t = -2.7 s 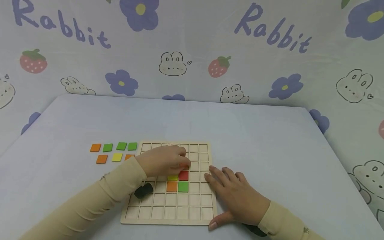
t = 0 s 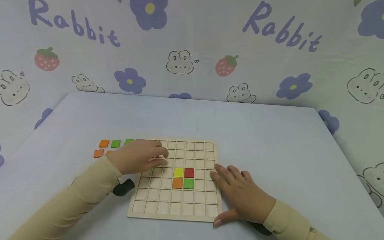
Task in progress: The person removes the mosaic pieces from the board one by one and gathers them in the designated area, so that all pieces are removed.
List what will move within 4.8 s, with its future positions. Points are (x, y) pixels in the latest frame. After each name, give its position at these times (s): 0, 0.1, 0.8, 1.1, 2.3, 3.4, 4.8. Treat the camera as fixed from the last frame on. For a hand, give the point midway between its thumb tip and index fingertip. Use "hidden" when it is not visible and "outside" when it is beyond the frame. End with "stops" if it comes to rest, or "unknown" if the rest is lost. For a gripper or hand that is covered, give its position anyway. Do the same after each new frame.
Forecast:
yellow square tile: (178, 172) (178, 172) (180, 173) (180, 174) (136, 164) hidden hidden
red square tile: (189, 173) (189, 173) (189, 173) (189, 173) (189, 173) (189, 173) (180, 169)
left hand: (171, 159) (178, 163) (187, 171) (185, 171) (142, 162) (172, 159) (187, 168)

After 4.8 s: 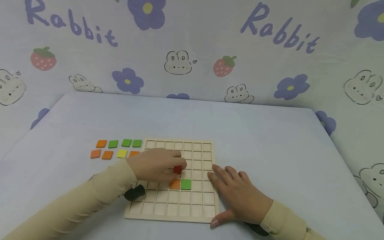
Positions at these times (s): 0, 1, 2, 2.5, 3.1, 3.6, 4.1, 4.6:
red square tile: (178, 170) (115, 167) stops
green square tile: (186, 184) (186, 184) (186, 184) (186, 184) (186, 185) (157, 173) (123, 176) (125, 179)
left hand: (185, 168) (128, 164) (164, 166) (189, 179) (192, 181) (166, 171) (133, 172) (137, 175)

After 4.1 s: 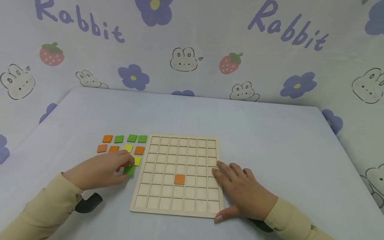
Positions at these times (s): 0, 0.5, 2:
left hand: (139, 167) (142, 170) (187, 177)

